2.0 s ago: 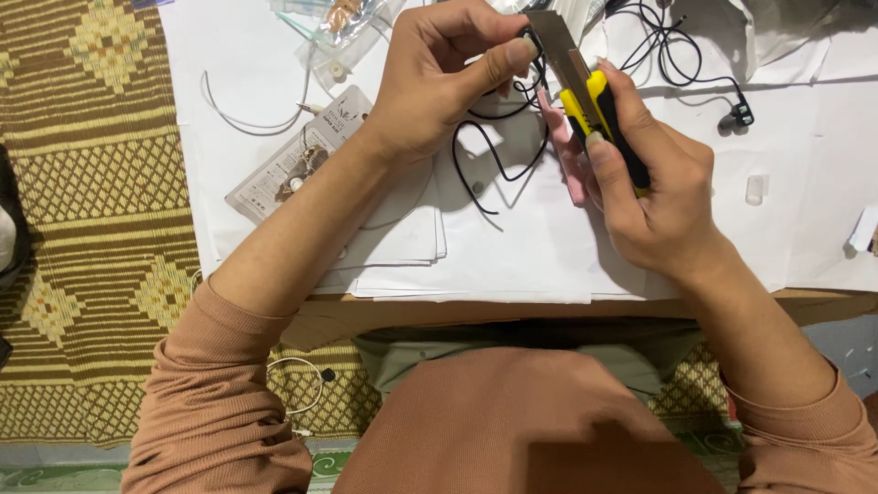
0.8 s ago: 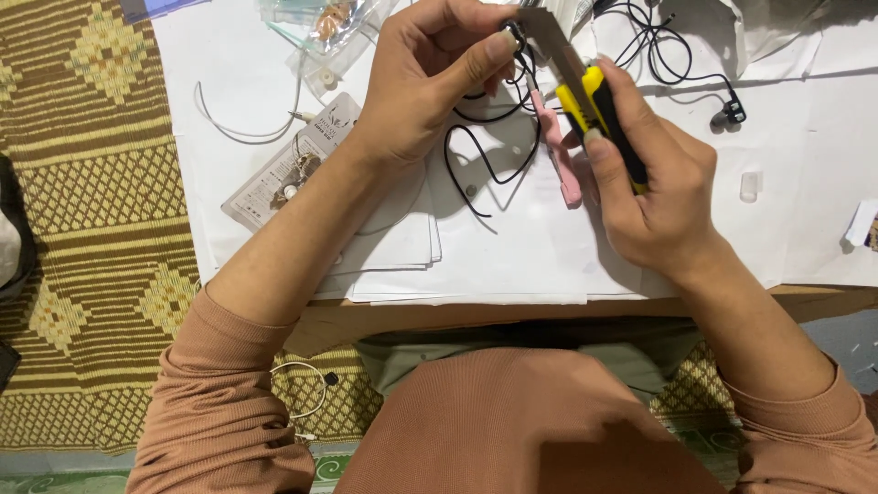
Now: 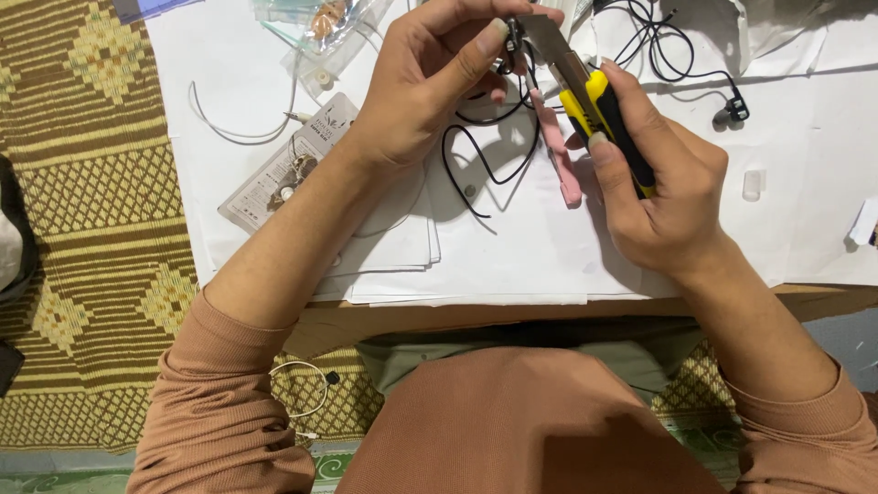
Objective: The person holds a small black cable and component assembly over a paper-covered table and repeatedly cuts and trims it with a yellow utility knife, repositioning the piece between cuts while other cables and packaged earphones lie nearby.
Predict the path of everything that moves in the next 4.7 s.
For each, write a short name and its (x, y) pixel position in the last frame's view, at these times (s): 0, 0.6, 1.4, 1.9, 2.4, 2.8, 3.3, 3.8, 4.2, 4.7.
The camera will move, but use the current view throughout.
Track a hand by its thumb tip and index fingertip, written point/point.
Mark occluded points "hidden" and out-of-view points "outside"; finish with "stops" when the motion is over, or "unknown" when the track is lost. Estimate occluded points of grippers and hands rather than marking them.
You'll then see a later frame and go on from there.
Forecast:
yellow and black utility knife: (591, 106) (590, 108) (587, 107) (585, 106) (582, 102) (575, 91) (570, 96) (583, 143) (596, 200) (662, 192)
black earphone with cable: (513, 33) (512, 29) (508, 22) (508, 25) (513, 30) (521, 38) (517, 47) (526, 98) (538, 155) (529, 160)
left hand: (500, 40)/(527, 11) (498, 40)/(522, 12) (497, 36)/(509, 4) (497, 40)/(509, 10) (503, 48)/(514, 22) (515, 57)/(518, 36) (519, 72)/(503, 41) (536, 119)/(522, 110) (540, 173)/(519, 168) (527, 175)/(526, 159)
right hand: (599, 142)/(611, 64) (597, 143)/(605, 72) (593, 142)/(603, 70) (595, 139)/(605, 69) (589, 133)/(604, 64) (582, 124)/(590, 48) (577, 133)/(585, 57) (589, 182)/(602, 106) (605, 231)/(618, 163) (662, 246)/(678, 176)

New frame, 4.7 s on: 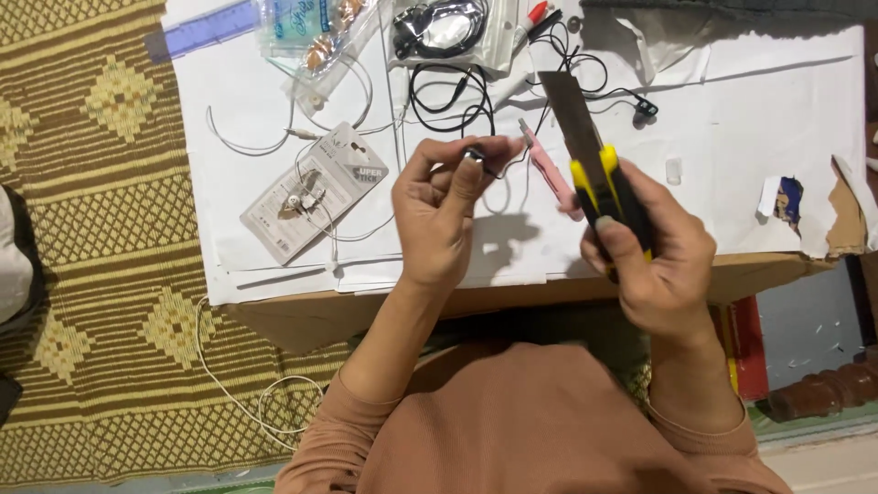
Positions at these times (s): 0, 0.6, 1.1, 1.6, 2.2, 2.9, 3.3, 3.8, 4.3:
yellow and black utility knife: (597, 176) (571, 224) (569, 222) (569, 228) (574, 223) (590, 227) (598, 222) (580, 201) (584, 218)
black earphone with cable: (476, 155) (511, 177) (509, 174) (524, 186) (537, 185) (543, 179) (561, 179) (522, 152) (524, 171)
left hand: (475, 167)/(475, 155) (501, 191)/(504, 169) (498, 172)/(502, 162) (516, 184)/(514, 175) (533, 183)/(532, 178) (537, 170)/(540, 166) (555, 172)/(557, 168) (510, 147)/(521, 143) (509, 163)/(520, 164)
right hand: (602, 224)/(608, 161) (581, 260)/(590, 209) (577, 249)/(586, 204) (573, 254)/(578, 210) (583, 253)/(587, 203) (600, 259)/(601, 214) (608, 254)/(610, 208) (593, 235)/(595, 188) (600, 246)/(599, 203)

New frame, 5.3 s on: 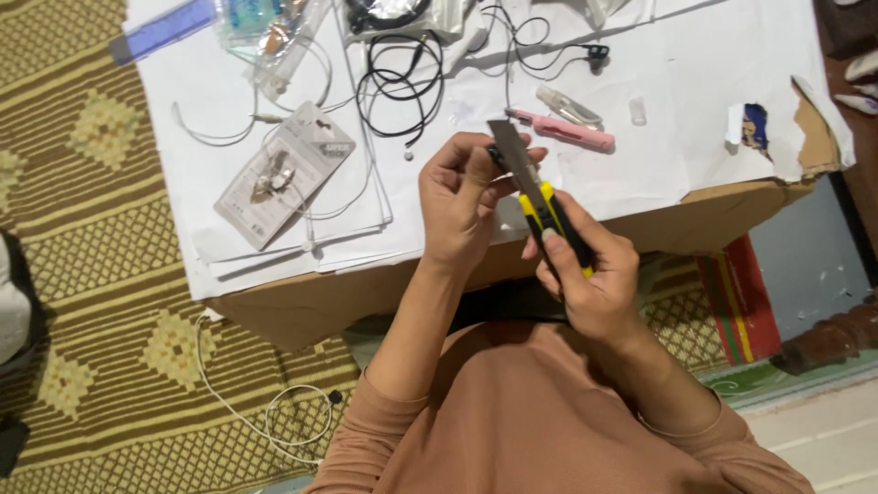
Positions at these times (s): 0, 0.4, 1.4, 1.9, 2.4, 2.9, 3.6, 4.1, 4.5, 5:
yellow and black utility knife: (538, 204) (537, 202) (529, 204) (528, 199) (572, 182) (595, 126) (590, 111) (601, 110) (605, 110) (594, 104)
black earphone with cable: (495, 154) (491, 154) (490, 162) (496, 161) (508, 167) (534, 175) (534, 186) (528, 177) (522, 172) (538, 178)
left hand: (479, 146)/(497, 149) (476, 144)/(496, 148) (472, 151)/(495, 155) (488, 156)/(493, 148) (517, 177)/(476, 133) (540, 179)/(503, 145) (531, 197)/(505, 162) (536, 198)/(513, 164) (519, 188)/(510, 162) (535, 204)/(523, 166)
right hand: (552, 234)/(547, 189) (551, 231)/(546, 188) (540, 235)/(538, 191) (541, 231)/(538, 186) (583, 218)/(566, 184) (568, 182)/(585, 139) (555, 170)/(570, 133) (550, 162)/(576, 127) (542, 162)/(570, 132) (554, 154)/(565, 119)

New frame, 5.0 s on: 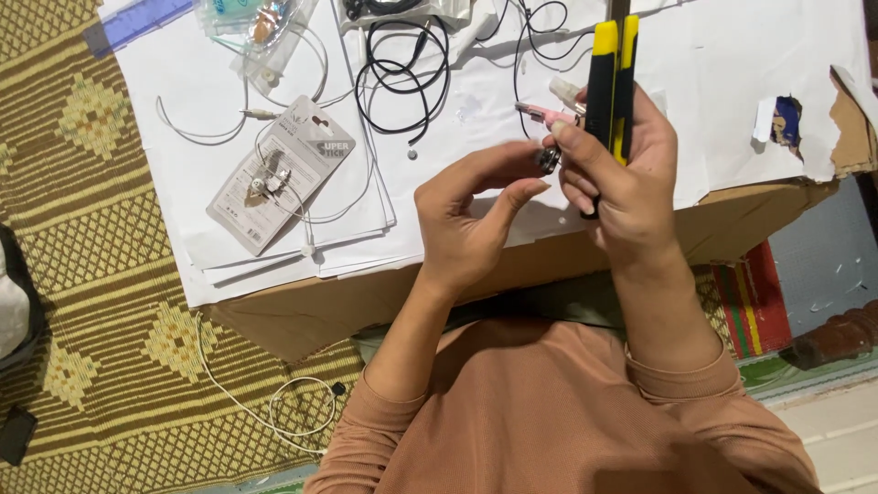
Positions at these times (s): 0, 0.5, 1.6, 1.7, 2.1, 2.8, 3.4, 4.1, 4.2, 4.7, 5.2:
yellow and black utility knife: (612, 75) (596, 77) (595, 122) (606, 157) (562, 206) (562, 194) (559, 195) (562, 190) (565, 190) (559, 195) (557, 195)
black earphone with cable: (549, 159) (548, 171) (504, 143) (481, 141) (489, 148) (512, 158) (503, 146) stops
left hand: (544, 187)/(532, 146) (543, 192)/(538, 157) (518, 154)/(501, 121) (491, 151)/(484, 118) (490, 163)/(492, 116) (501, 163)/(501, 141) (486, 148)/(503, 129) (499, 155)/(503, 123) (498, 153)/(503, 120) (491, 152)/(501, 129) (490, 155)/(497, 133)
right hand: (566, 132)/(579, 93) (556, 137)/(564, 95) (565, 160)/(556, 175) (611, 190)/(577, 203) (569, 243)/(563, 208) (576, 216)/(563, 208) (574, 219)/(560, 211) (572, 222)/(570, 200) (575, 222)/(572, 200) (571, 228)/(568, 206) (564, 227)/(565, 204)

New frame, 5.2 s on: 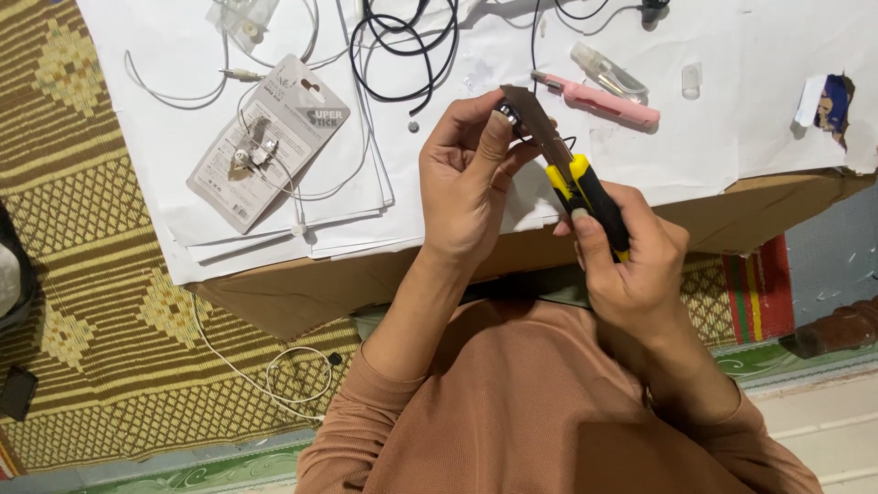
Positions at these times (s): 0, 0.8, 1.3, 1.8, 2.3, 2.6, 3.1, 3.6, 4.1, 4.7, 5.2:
black earphone with cable: (509, 114) (504, 121) (522, 122) (530, 128) (514, 118) (520, 121) (502, 120) (521, 128) (530, 132) (528, 132) (518, 128)
left hand: (497, 132)/(506, 103) (489, 128)/(505, 116) (510, 125)/(526, 110) (523, 117)/(533, 110) (496, 111)/(511, 99) (504, 112)/(517, 100) (487, 114)/(503, 102) (517, 119)/(522, 113) (530, 124)/(531, 117) (524, 118)/(530, 106) (509, 120)/(514, 104)
right hand: (575, 212)/(577, 185) (568, 219)/(577, 196) (576, 221)/(587, 193) (568, 208)/(574, 190) (576, 210)/(568, 193) (582, 210)/(581, 188) (571, 213)/(569, 187) (579, 213)/(573, 197) (586, 211)/(573, 198) (583, 214)/(570, 201) (577, 212)/(561, 204)

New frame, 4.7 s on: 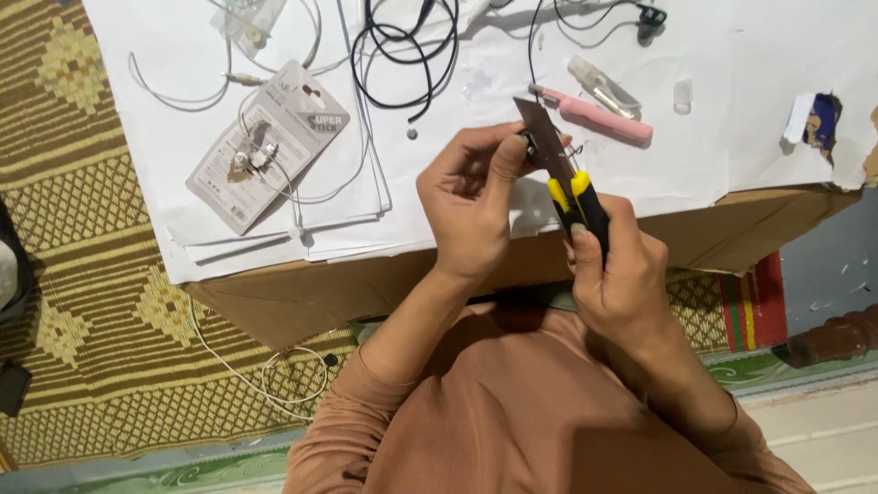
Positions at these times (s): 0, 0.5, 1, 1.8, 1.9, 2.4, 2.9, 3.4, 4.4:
yellow and black utility knife: (568, 188) (561, 190) (561, 189) (556, 190) (556, 190) (551, 188) (531, 193) (534, 181) (541, 185)
black earphone with cable: (530, 144) (520, 139) (512, 137) (517, 140) (519, 142) (513, 139) (485, 123) (498, 135) (504, 139)
left hand: (526, 131)/(532, 119) (512, 132)/(516, 117) (500, 133)/(506, 124) (509, 123)/(516, 107) (513, 128)/(519, 106) (509, 145)/(520, 102) (474, 132)/(500, 94) (490, 142)/(506, 104) (491, 145)/(507, 127)
right hand: (581, 225)/(569, 212) (575, 223)/(560, 214) (579, 223)/(564, 211) (576, 222)/(549, 220) (577, 224)/(551, 221) (559, 228)/(554, 211) (537, 236)/(536, 214) (543, 226)/(545, 201) (551, 231)/(537, 216)

